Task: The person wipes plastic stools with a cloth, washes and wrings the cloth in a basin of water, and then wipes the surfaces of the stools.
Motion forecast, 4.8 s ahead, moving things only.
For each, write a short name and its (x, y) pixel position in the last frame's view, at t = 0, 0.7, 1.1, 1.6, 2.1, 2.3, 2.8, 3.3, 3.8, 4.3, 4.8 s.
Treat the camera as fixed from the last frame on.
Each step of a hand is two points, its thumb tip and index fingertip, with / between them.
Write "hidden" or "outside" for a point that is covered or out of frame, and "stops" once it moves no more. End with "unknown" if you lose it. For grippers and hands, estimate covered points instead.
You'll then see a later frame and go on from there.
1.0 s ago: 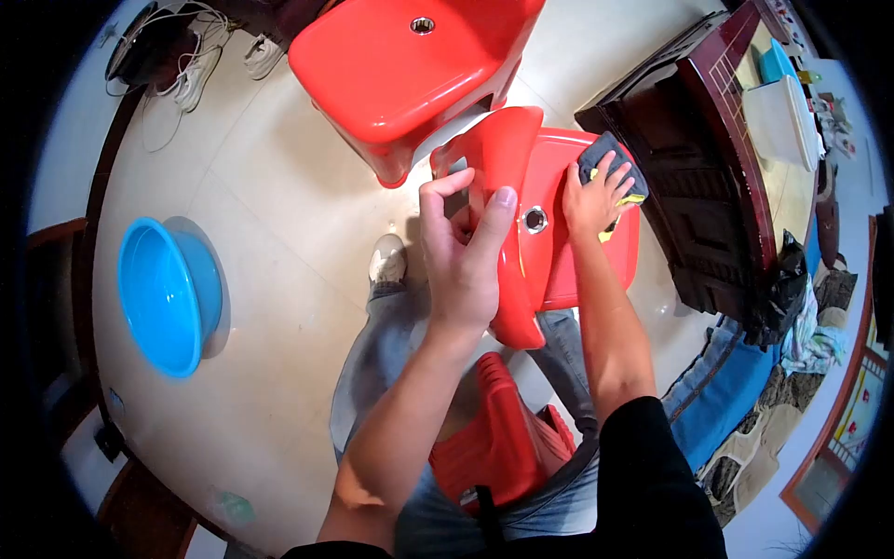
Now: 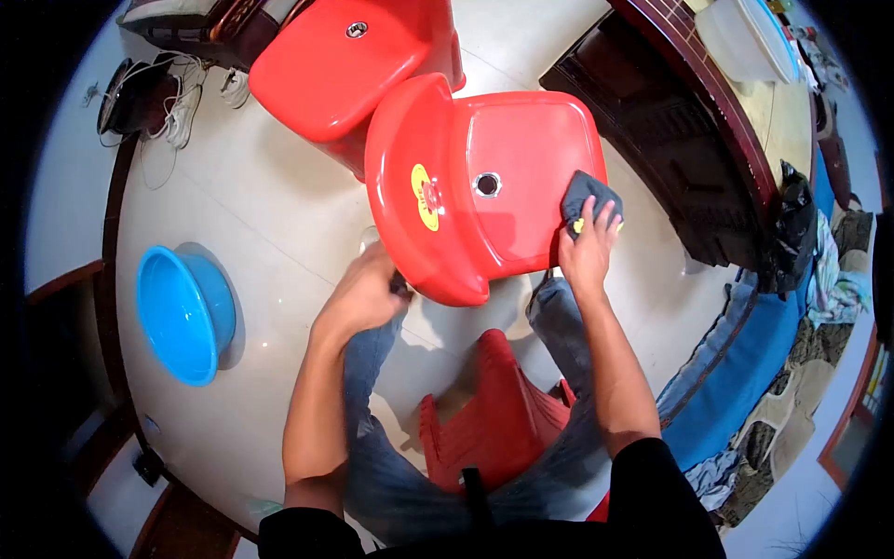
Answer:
red plastic stool with backrest: (482, 193) (505, 154) (504, 144) (493, 140) (483, 144) (478, 140) (506, 115) (441, 141) (507, 131) (473, 132) (497, 130)
gray and yellow cloth: (590, 200) (582, 186) (637, 187) (600, 191) (630, 180) (559, 197) (363, 82) (504, 253) (326, 80) (519, 223) (538, 214)
left hand: (414, 288)/(420, 247) (466, 243)/(447, 202) (465, 180)/(439, 142) (418, 155)/(398, 136) (352, 145)/(389, 112) (343, 143)/(385, 110) (354, 150)/(400, 120) (338, 144)/(376, 107) (332, 147)/(373, 111) (421, 145)/(339, 123) (515, 188)/(465, 106)
right hand: (564, 230)/(594, 199) (597, 194)/(588, 198) (659, 183)/(646, 180) (601, 183)/(595, 173) (622, 184)/(631, 173) (506, 248)/(542, 194) (346, 153)/(326, 72) (467, 292)/(483, 247) (315, 127)/(299, 58) (482, 262)/(506, 218) (488, 246)/(537, 203)

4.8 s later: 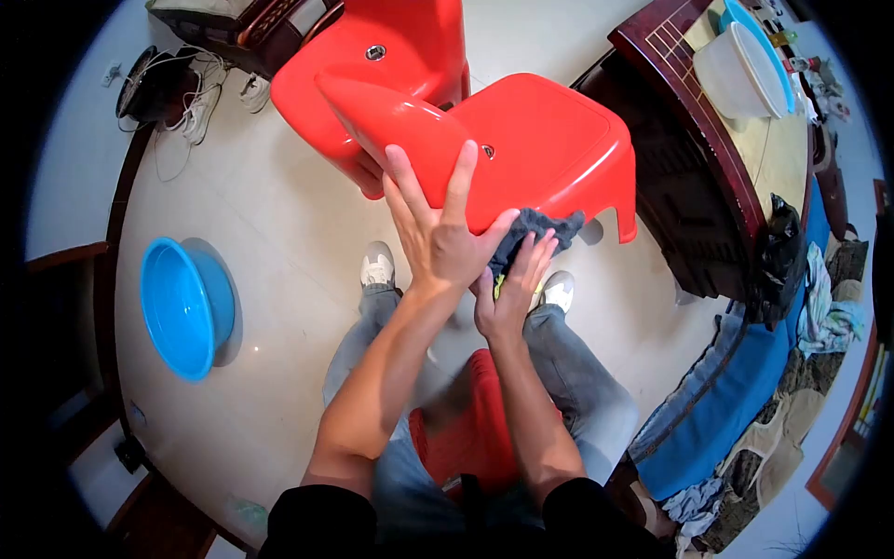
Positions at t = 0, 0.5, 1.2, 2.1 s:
red plastic stool with backrest: (496, 165) (504, 151) (506, 150) (494, 147)
gray and yellow cloth: (529, 240) (609, 126) (553, 219) (623, 134)
left hand: (509, 216)/(470, 143) (515, 213)/(486, 144) (496, 227)/(465, 159) (486, 233)/(459, 164)
right hand: (482, 267)/(529, 230) (593, 139)/(614, 116) (517, 253)/(543, 215) (619, 127)/(627, 127)

